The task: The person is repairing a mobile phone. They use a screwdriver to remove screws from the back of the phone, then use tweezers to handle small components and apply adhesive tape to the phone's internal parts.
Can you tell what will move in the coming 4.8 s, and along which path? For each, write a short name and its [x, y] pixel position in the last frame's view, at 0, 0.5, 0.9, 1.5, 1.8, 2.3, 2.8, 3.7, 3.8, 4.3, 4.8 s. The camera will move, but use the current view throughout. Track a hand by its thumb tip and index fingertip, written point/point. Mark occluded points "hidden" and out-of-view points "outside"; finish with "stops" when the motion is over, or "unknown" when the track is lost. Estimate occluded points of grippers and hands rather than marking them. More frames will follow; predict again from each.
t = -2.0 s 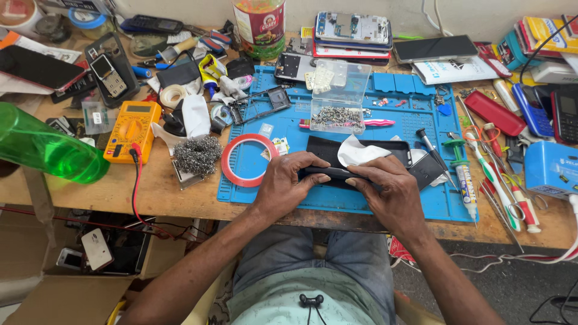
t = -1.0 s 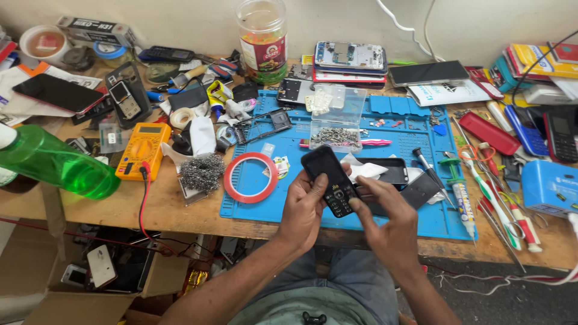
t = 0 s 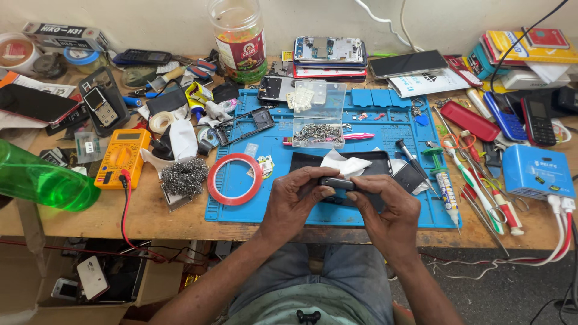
black keypad mobile phone: [337, 184] [327, 191] [297, 191] [345, 253] [389, 283] [514, 221] [415, 222] [302, 164] [303, 164] [299, 164] [299, 170]
red charging cable with white plug: [524, 260] [524, 260] [524, 260] [517, 266] [507, 287] [484, 312] [475, 283] [329, 191] [329, 191] [337, 197] [332, 201]
left hand: [332, 191]/[336, 172] [312, 190]/[315, 177] [302, 208]/[307, 191] [346, 260]/[351, 249] [390, 289]/[395, 273] [502, 231]/[510, 227] [417, 221]/[424, 207] [291, 160]/[315, 157] [292, 161]/[316, 158] [292, 166]/[304, 156] [295, 173]/[305, 163]
right hand: [350, 195]/[355, 180] [343, 200]/[341, 190] [434, 252]/[435, 250] [482, 260]/[482, 258] [480, 290]/[474, 284] [450, 301]/[426, 295] [437, 271]/[417, 255] [335, 196]/[330, 187] [335, 196]/[330, 187] [340, 199]/[337, 190] [331, 202]/[329, 197]

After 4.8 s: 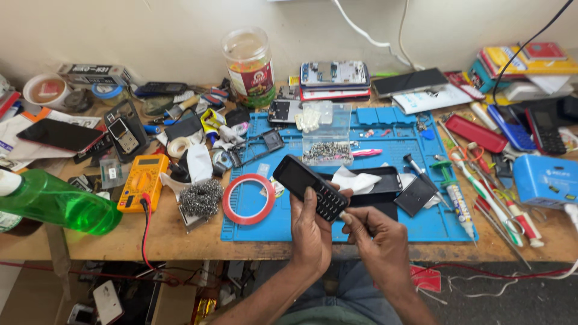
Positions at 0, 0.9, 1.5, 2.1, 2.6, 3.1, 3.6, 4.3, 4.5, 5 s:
black keypad mobile phone: [311, 188] [280, 188] [281, 190] [286, 191] [324, 196] [375, 230] [369, 239] [358, 231] [340, 216] [343, 205]
red charging cable with white plug: [345, 217] [331, 280] [339, 267] [342, 252] [335, 275] [359, 292] [371, 290] [389, 292] [366, 307] [337, 287]
clear plastic screw box: [327, 141] [325, 150] [436, 94] [533, 96] [525, 104] stops
orange rubber band: [474, 152] [474, 152] [474, 152] [474, 152] [474, 152] [474, 152] [474, 152] [474, 152] [474, 152] [504, 121]
left hand: [307, 191]/[316, 180] [274, 189]/[281, 175] [280, 191]/[286, 177] [288, 193]/[292, 181] [322, 197]/[331, 184] [359, 226]/[366, 211] [356, 233]/[363, 226] [347, 224]/[358, 220] [331, 204]/[347, 201] [332, 196]/[346, 194]
right hand: [344, 218]/[341, 213] [334, 175]/[331, 152] [418, 112]/[440, 86] [501, 106]/[538, 85] [441, 164]/[441, 145] [387, 236]/[387, 228] [378, 244]/[378, 230] [411, 215]/[407, 199] [474, 160]/[473, 152] [500, 127]/[495, 128]

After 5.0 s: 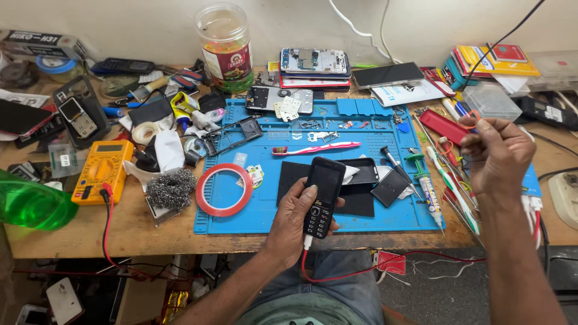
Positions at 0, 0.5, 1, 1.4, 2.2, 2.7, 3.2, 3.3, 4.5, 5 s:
black keypad mobile phone: [322, 197] [346, 202] [332, 199] [329, 199] [274, 183] [370, 208] [325, 196] [341, 208] [341, 236] [306, 181]
red charging cable with white plug: [316, 280] [334, 268] [319, 269] [312, 276] [301, 272] [306, 275] [326, 279] [336, 276] [331, 279] [337, 255]
orange rubber band: [474, 117] [360, 186] [352, 179] [336, 193] [378, 221] [345, 243] [367, 232] [386, 254] [429, 187] [371, 154]
left hand: [312, 188]/[326, 186] [345, 212]/[344, 183] [327, 197]/[328, 172] [318, 193]/[324, 180] [283, 189]/[286, 177] [364, 238]/[356, 212] [335, 209]/[343, 180] [350, 235]/[354, 202] [341, 257]/[341, 221] [299, 173]/[310, 163]
right hand: [472, 122]/[466, 124] [376, 190]/[368, 181] [383, 196]/[379, 183] [354, 215]/[354, 195] [526, 263]/[517, 253] outside/[347, 285] [466, 288]/[443, 263] [521, 290]/[446, 242] [444, 178]/[440, 191] [382, 165]/[391, 150]

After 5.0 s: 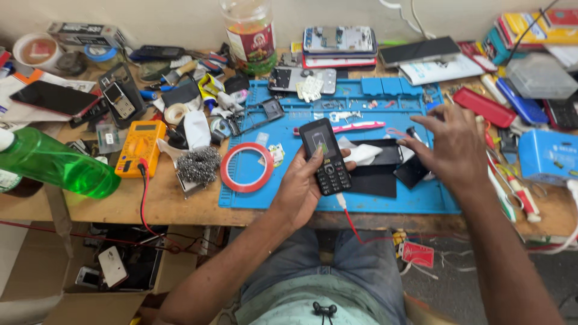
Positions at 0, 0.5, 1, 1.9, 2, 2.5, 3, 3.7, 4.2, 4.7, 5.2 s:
black keypad mobile phone: [325, 157] [320, 153] [310, 157] [315, 166] [314, 165] [319, 170] [320, 176] [320, 185] [318, 184] [312, 186] [312, 186]
black phone back cover: hidden hidden [315, 158] [349, 155] [366, 152] stops
red charging cable with white plug: [354, 230] [349, 199] [352, 182] [375, 168] [396, 163] [385, 247] [351, 178] [394, 221] [354, 250] [383, 246] [340, 257]
red tape roll: [247, 167] [247, 167] [247, 167] [247, 167] [247, 167] [247, 167] [247, 167] [247, 167] [247, 167] [251, 166] [229, 158]
left hand: [317, 149]/[329, 140] [306, 132]/[313, 126] [301, 140]/[306, 127] [296, 145]/[324, 138] [290, 146]/[320, 135] [324, 166]/[324, 147] [329, 174]/[325, 154] [321, 191]/[318, 163] [310, 203]/[323, 176] [270, 176]/[273, 148] [326, 223]/[332, 200]
right hand: [406, 144]/[416, 127] [342, 199]/[347, 218] [328, 184]/[332, 168] [353, 162]/[358, 134] [368, 158]/[374, 133] [331, 171]/[329, 148] [331, 173]/[327, 150] [381, 221]/[377, 208] [351, 251]/[343, 232] [371, 245]/[367, 224] [361, 252]/[361, 241]

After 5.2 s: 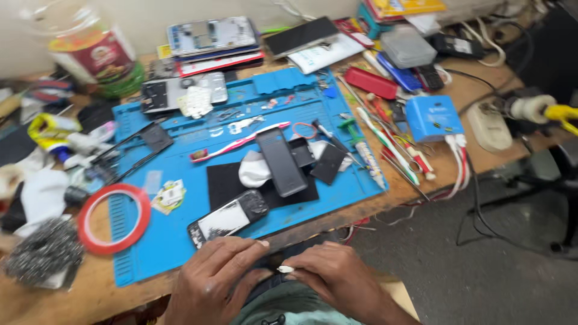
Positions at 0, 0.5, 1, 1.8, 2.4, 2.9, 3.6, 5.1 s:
red charging cable with white plug: [286, 269] [353, 239] [439, 186] stops
yellow cardboard parts package: hidden hidden hidden [357, 215] hidden hidden [393, 257] [348, 298]
left hand: [255, 265]/[254, 237] [236, 239]/[236, 205] [236, 239]/[239, 204] [257, 258]/[240, 224] [281, 244]/[249, 205] [291, 238]/[259, 194] [357, 307]/[365, 283] [357, 281]/[358, 271]
right hand: [302, 272]/[299, 260] [366, 230]/[361, 215] [397, 206]/[395, 192] [367, 260]/[360, 250] [347, 204]/[344, 195] unknown

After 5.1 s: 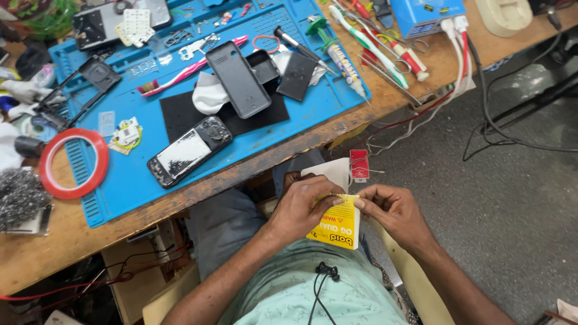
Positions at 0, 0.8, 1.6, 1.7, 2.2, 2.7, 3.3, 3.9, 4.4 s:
yellow cardboard parts package: [334, 221] [326, 203] [333, 226] [332, 228] [331, 227] [330, 229] [330, 229] [335, 203] [388, 154]
left hand: [338, 201]/[339, 191] [299, 170]/[300, 165] [346, 203]/[343, 199] [346, 203]/[343, 199] [341, 197]/[336, 192] [340, 195]/[335, 191] [343, 188]/[340, 192] [341, 189]/[340, 165] [343, 195]/[350, 164]
right hand: [359, 204]/[355, 202] [373, 189]/[368, 190] [357, 206]/[353, 207] [355, 205]/[352, 206] [350, 201]/[351, 202] [350, 208]/[352, 204] [349, 210]/[355, 208] [353, 194]/[356, 199] [381, 160]/[374, 161]

